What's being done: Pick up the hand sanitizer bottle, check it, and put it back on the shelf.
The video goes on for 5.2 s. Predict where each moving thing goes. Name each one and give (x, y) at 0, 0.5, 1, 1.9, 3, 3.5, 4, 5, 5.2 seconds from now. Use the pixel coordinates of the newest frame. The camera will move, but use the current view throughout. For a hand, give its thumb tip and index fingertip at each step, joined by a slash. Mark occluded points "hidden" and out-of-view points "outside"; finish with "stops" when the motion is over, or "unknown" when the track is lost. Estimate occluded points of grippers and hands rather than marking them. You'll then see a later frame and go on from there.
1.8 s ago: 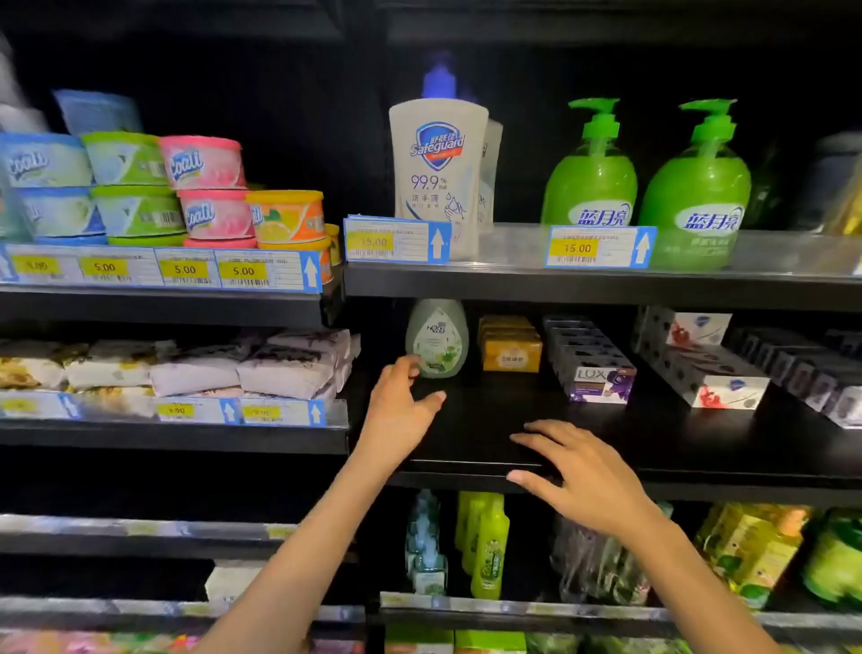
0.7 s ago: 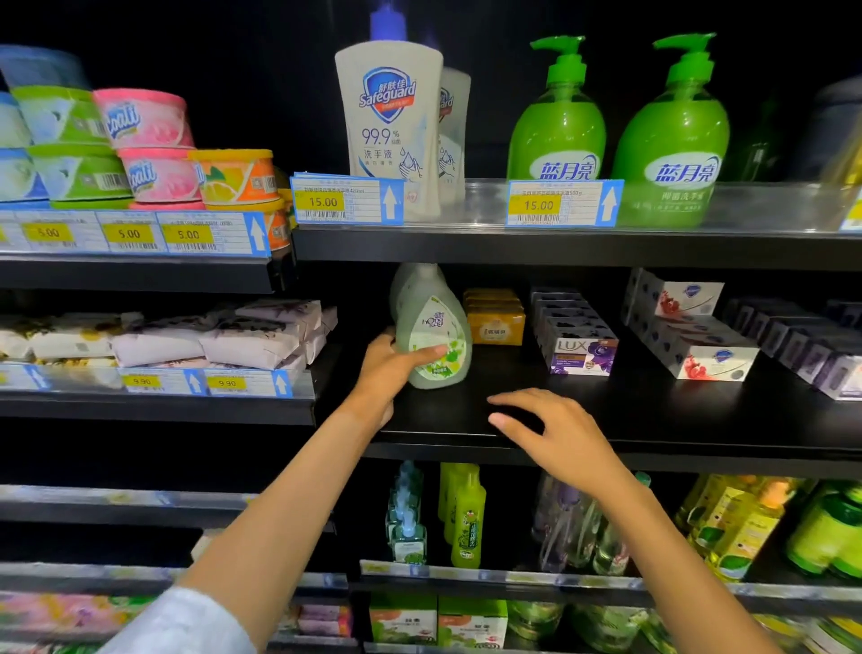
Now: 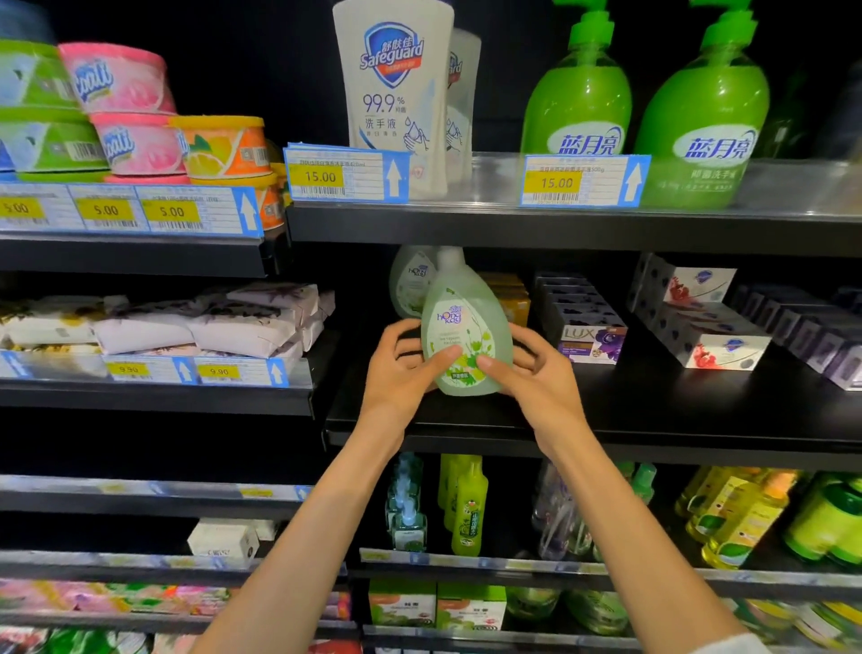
pale green hand sanitizer pump bottle: (465, 332) (419, 328) (416, 331) (448, 338) (418, 329) (412, 329) (439, 331) (504, 332) (513, 325)
left hand: (459, 351)/(427, 323) (453, 335)/(432, 320) (397, 318)/(417, 322) (443, 354)/(431, 330) (446, 337)/(427, 323) (400, 320)/(419, 319) (415, 331)/(427, 323) (489, 357)/(476, 329) (499, 353)/(490, 319)
right hand: (479, 360)/(494, 325) (452, 364)/(451, 328) (452, 356)/(464, 324) (465, 355)/(480, 320) (453, 375)/(455, 337) (461, 350)/(463, 328) (462, 360)/(478, 324) (515, 446)/(516, 394) (515, 445)/(516, 394)

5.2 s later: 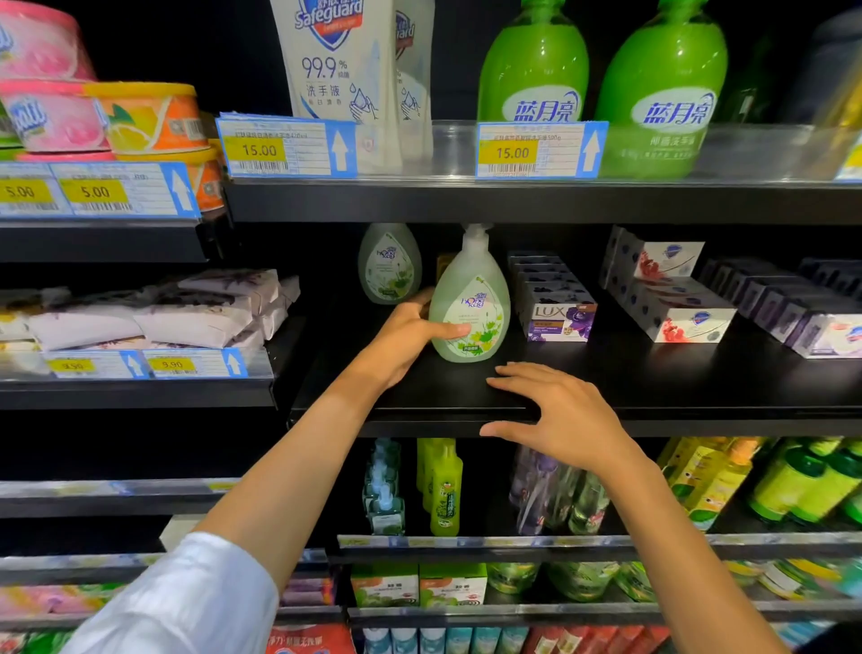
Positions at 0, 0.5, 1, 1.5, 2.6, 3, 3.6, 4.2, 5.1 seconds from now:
pale green hand sanitizer pump bottle: (389, 264) (389, 264) (385, 263) (380, 269) (397, 329) (411, 321) (365, 316) (377, 321) (392, 318)
left hand: (468, 334)/(460, 300) (422, 315)/(410, 289) (397, 289)/(373, 267) (404, 282)/(378, 271) (426, 329)/(406, 320) (417, 332)/(403, 322) (413, 316)/(409, 312) (393, 318)/(411, 313) (397, 329)/(401, 313)
right hand: (484, 427)/(486, 375) (475, 429)/(479, 372) (440, 425)/(444, 369) (441, 426)/(443, 372) (443, 338)/(448, 314) (444, 339)/(463, 306) (434, 354)/(428, 316) (414, 367)/(432, 314) (440, 344)/(447, 312)

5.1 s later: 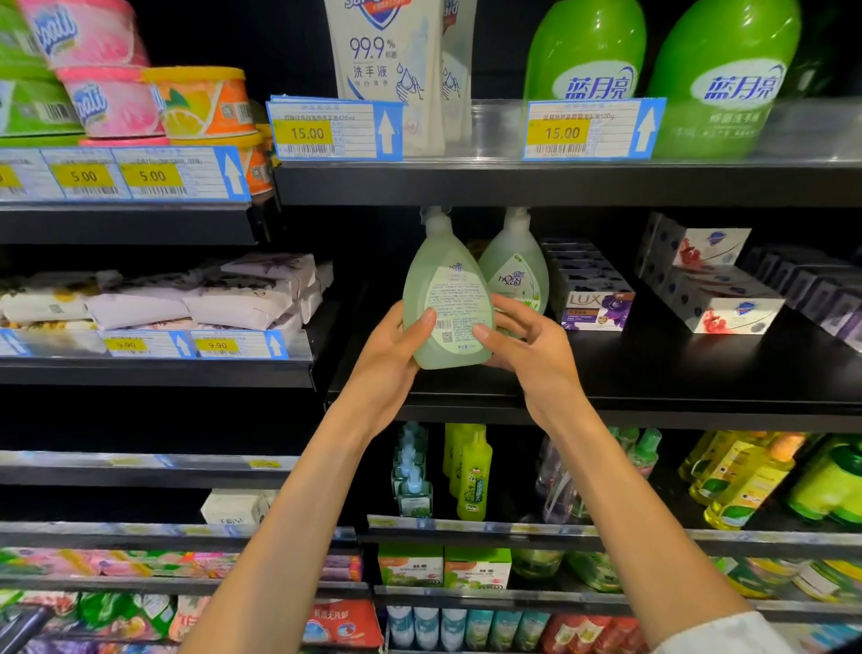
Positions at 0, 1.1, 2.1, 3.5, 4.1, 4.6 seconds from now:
pale green hand sanitizer pump bottle: (447, 299) (463, 296) (423, 310) (430, 312) (423, 286) (423, 276)
left hand: (433, 314)/(435, 299) (462, 319)/(431, 286) (389, 303)/(424, 298) (437, 339)/(416, 308) (424, 320)/(404, 283) (434, 297)/(399, 276)
right hand: (476, 330)/(483, 298) (466, 338)/(493, 294) (463, 334)/(470, 304) (473, 356)/(478, 313) (485, 412)/(487, 358) (486, 410)/(486, 358)

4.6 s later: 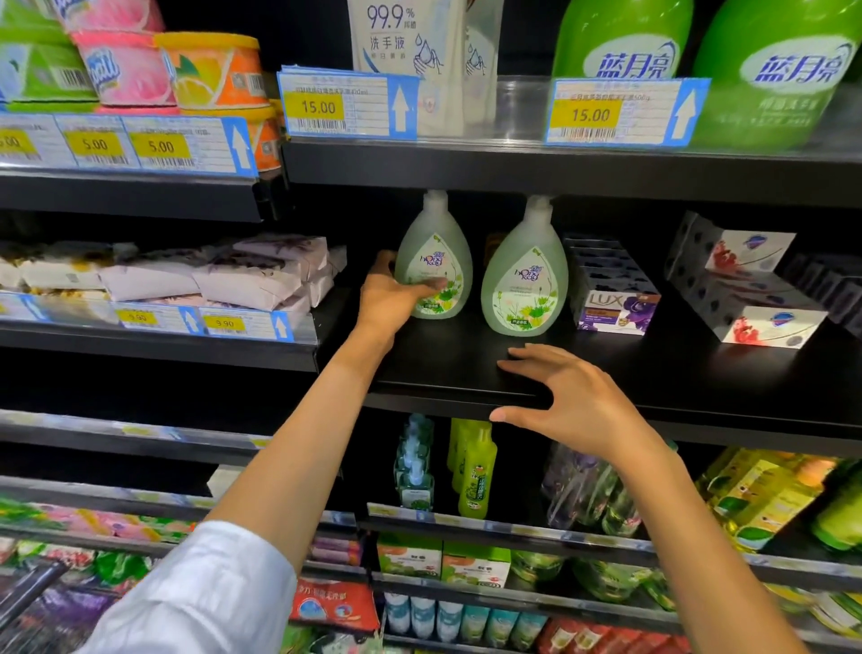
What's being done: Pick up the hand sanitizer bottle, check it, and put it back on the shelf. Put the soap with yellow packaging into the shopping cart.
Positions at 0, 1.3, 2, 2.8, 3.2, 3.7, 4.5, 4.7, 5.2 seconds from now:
pale green hand sanitizer pump bottle: (525, 275) (526, 275) (432, 267) (438, 247) stops
pale green hand sanitizer pump bottle: (434, 264) (428, 225) (428, 225) hidden hidden hidden hidden hidden hidden
yellow packaged soap bar: hidden hidden (519, 276) (519, 276) (519, 276) (526, 279) (525, 293) (524, 305) (538, 309)
left hand: (447, 287)/(413, 264) (525, 315)/(501, 271) (436, 294)/(411, 262) (449, 273)/(421, 254) (495, 291)/(494, 261) (503, 285)/(502, 254) (517, 302)/(506, 272) (515, 325)/(510, 291) (525, 338)/(518, 286)
right hand: (492, 408)/(496, 354) (491, 412)/(501, 355) (491, 413)/(499, 355) (494, 411)/(501, 354) (532, 415)/(536, 352) (533, 415)/(539, 353) (590, 313)/(576, 300) (565, 302)/(559, 298) (559, 334)/(583, 283)

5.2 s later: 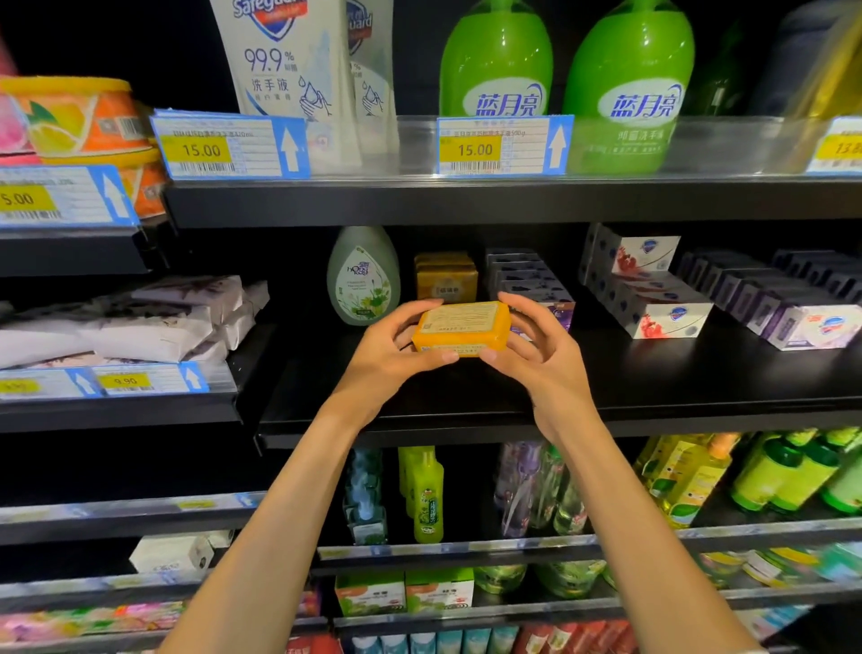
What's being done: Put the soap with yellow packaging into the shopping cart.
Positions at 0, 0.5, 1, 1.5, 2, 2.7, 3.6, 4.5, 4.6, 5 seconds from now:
yellow packaged soap bar: (461, 329) (462, 337) (572, 360) (584, 349) (584, 349) (584, 349) (584, 349) (584, 349) (584, 349) (574, 347)
yellow packaged soap bar: (447, 285) (447, 285) (447, 285) (447, 285) (447, 285) (448, 283) (452, 300) (451, 349) (450, 350) (439, 353)
left hand: (453, 359)/(443, 307) (451, 339)/(444, 309) (473, 446)/(483, 380) (471, 447)/(481, 381) (447, 355)/(444, 325) (455, 297)/(429, 280) (440, 313)/(420, 294) (439, 369)/(431, 334) (438, 363)/(430, 332) (428, 352)/(422, 336)
right hand: (483, 352)/(501, 300) (477, 356)/(486, 317) (582, 364)/(601, 345) (595, 348)/(619, 333) (549, 395)/(561, 358) (491, 427)/(504, 383) (489, 422)/(494, 382) (475, 369)/(479, 330) (478, 358)/(485, 323) (556, 336)/(569, 307)

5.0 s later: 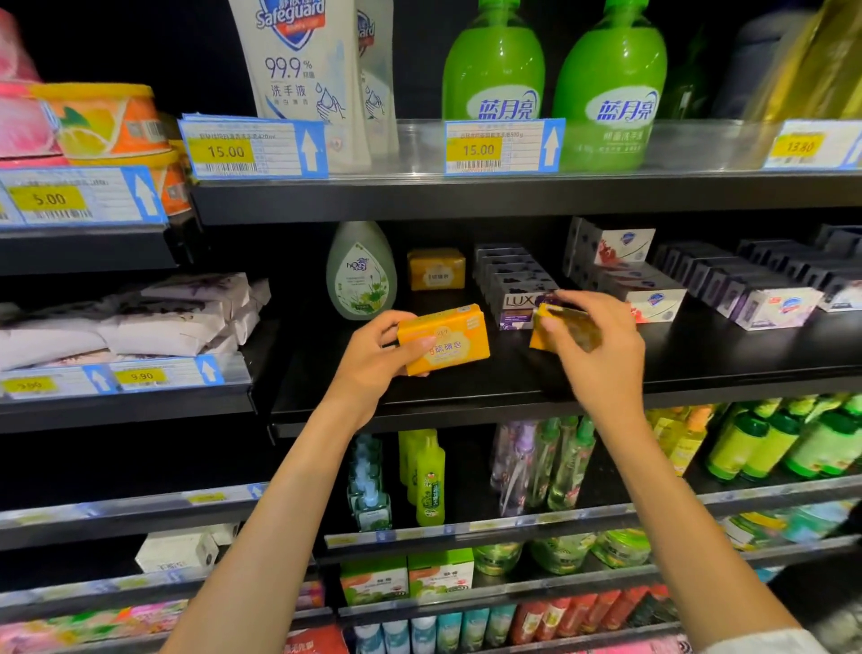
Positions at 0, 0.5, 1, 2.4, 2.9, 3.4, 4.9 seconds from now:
yellow packaged soap bar: (566, 330) (571, 336) (602, 335) outside outside outside outside
yellow packaged soap bar: (443, 340) (441, 342) (432, 340) outside outside outside outside
left hand: (431, 340)/(423, 326) (425, 337)/(420, 325) (418, 332)/(415, 314) outside outside outside outside
right hand: (549, 321)/(559, 294) (568, 344)/(585, 317) (603, 340)/(617, 316) outside outside outside outside

